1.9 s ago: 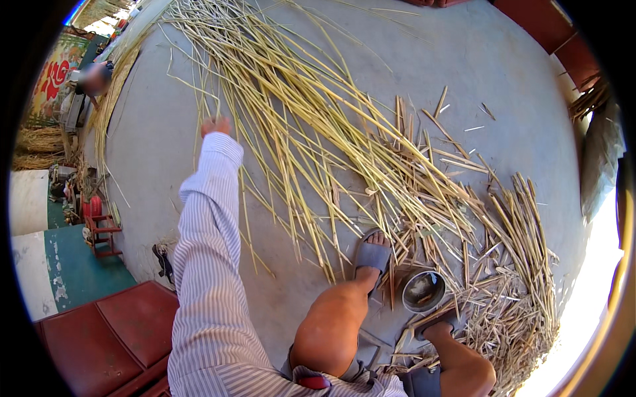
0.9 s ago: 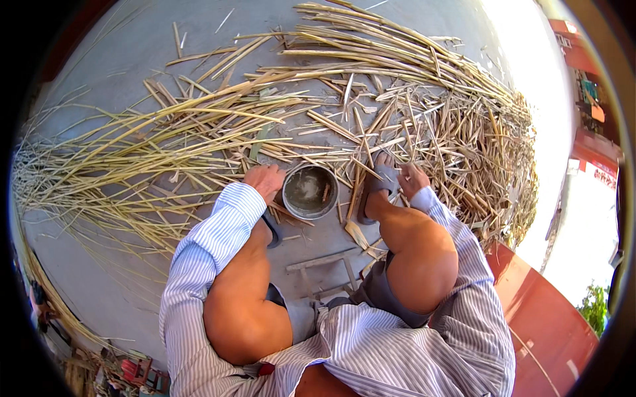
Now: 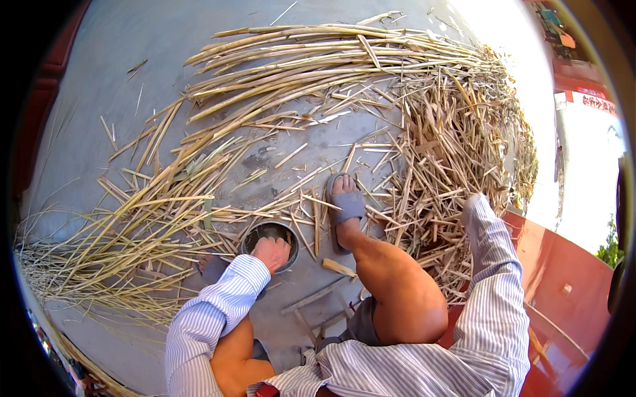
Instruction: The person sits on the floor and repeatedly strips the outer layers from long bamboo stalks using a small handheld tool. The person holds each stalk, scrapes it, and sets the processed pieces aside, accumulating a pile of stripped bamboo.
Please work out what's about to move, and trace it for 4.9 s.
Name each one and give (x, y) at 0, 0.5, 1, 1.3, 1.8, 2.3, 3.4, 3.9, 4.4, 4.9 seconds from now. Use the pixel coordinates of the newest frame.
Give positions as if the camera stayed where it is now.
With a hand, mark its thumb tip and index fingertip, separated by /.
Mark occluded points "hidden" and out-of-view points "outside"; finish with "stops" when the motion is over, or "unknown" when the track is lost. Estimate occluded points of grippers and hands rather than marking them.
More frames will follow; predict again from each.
long bamboo stalk: hidden (301, 94) (307, 96) (330, 110) (408, 211) (386, 216) (374, 191) (428, 228) (348, 148) (141, 185)
tan bamboo sheath strip: hidden hidden hidden hidden hidden hidden (439, 178) (462, 218) hidden hidden
left hand: (280, 254)/(279, 249) (279, 252)/(277, 247) (277, 238)/(274, 235) (294, 192)/(294, 164) (254, 364)/(208, 370) (262, 361)/(222, 356) (344, 291)/(335, 307) (391, 302)/(417, 327) outside (450, 217)/(426, 204)
right hand: (468, 196)/(467, 188) (314, 86)/(321, 72) (329, 90)/(339, 90) (388, 97)/(387, 101) (505, 136)/(492, 131) (486, 125)/(468, 124) (506, 138)/(486, 134) (515, 164)/(496, 163) (521, 146)/(498, 137) (446, 140)/(426, 137)

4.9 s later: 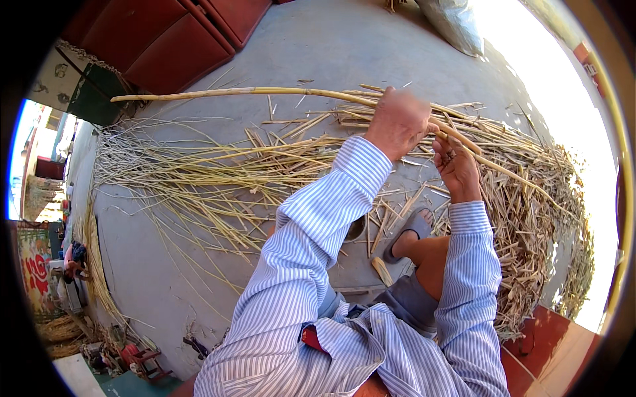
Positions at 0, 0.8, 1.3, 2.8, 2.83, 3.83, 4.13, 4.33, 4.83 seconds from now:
long bamboo stalk: (343, 96) (385, 126) (377, 128) (396, 120) (396, 120) (396, 123) (343, 140) (376, 140) (409, 137)
left hand: (431, 127)/(420, 117) (402, 140)/(390, 131) (376, 104)/(369, 97) (378, 124)/(374, 112) (378, 124)/(375, 112) (390, 133)/(382, 120) (398, 140)/(389, 130) (367, 94)/(358, 93) (404, 148)/(395, 141)
right hand: (453, 134)/(446, 135) (451, 138)/(442, 138) (474, 149)/(465, 147) (478, 129)/(469, 132) (478, 128)/(469, 131) (495, 126)/(486, 123) (501, 126)/(492, 125) (489, 124)/(480, 124) (451, 120)/(442, 121)

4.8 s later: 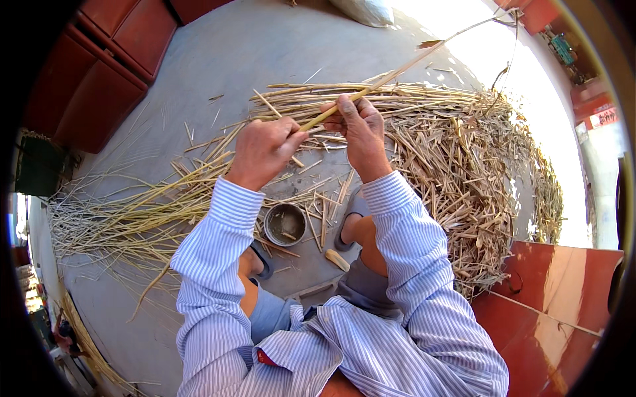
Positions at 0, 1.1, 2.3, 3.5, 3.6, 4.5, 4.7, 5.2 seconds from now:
long bamboo stalk: (306, 127) (277, 149) (279, 136) (252, 155) (255, 157) (262, 164) (267, 150) (254, 175)
bamboo sheath strip with thin leaf: hidden hidden hidden hidden hidden (216, 95) (273, 109) hidden
left hand: (303, 139)/(293, 135) (220, 123)/(218, 128) (249, 165)/(242, 164) (243, 175)/(235, 176) (248, 174)/(239, 175) (211, 128)/(200, 125) (276, 148)/(262, 137) (271, 173)/(265, 168)
right hand: (347, 95)/(339, 100) (361, 96)/(349, 101) (352, 88)/(343, 79) (344, 91)/(332, 87) (340, 91)/(328, 86) (346, 88)/(339, 96) (319, 103)/(313, 109) (345, 96)/(339, 102)

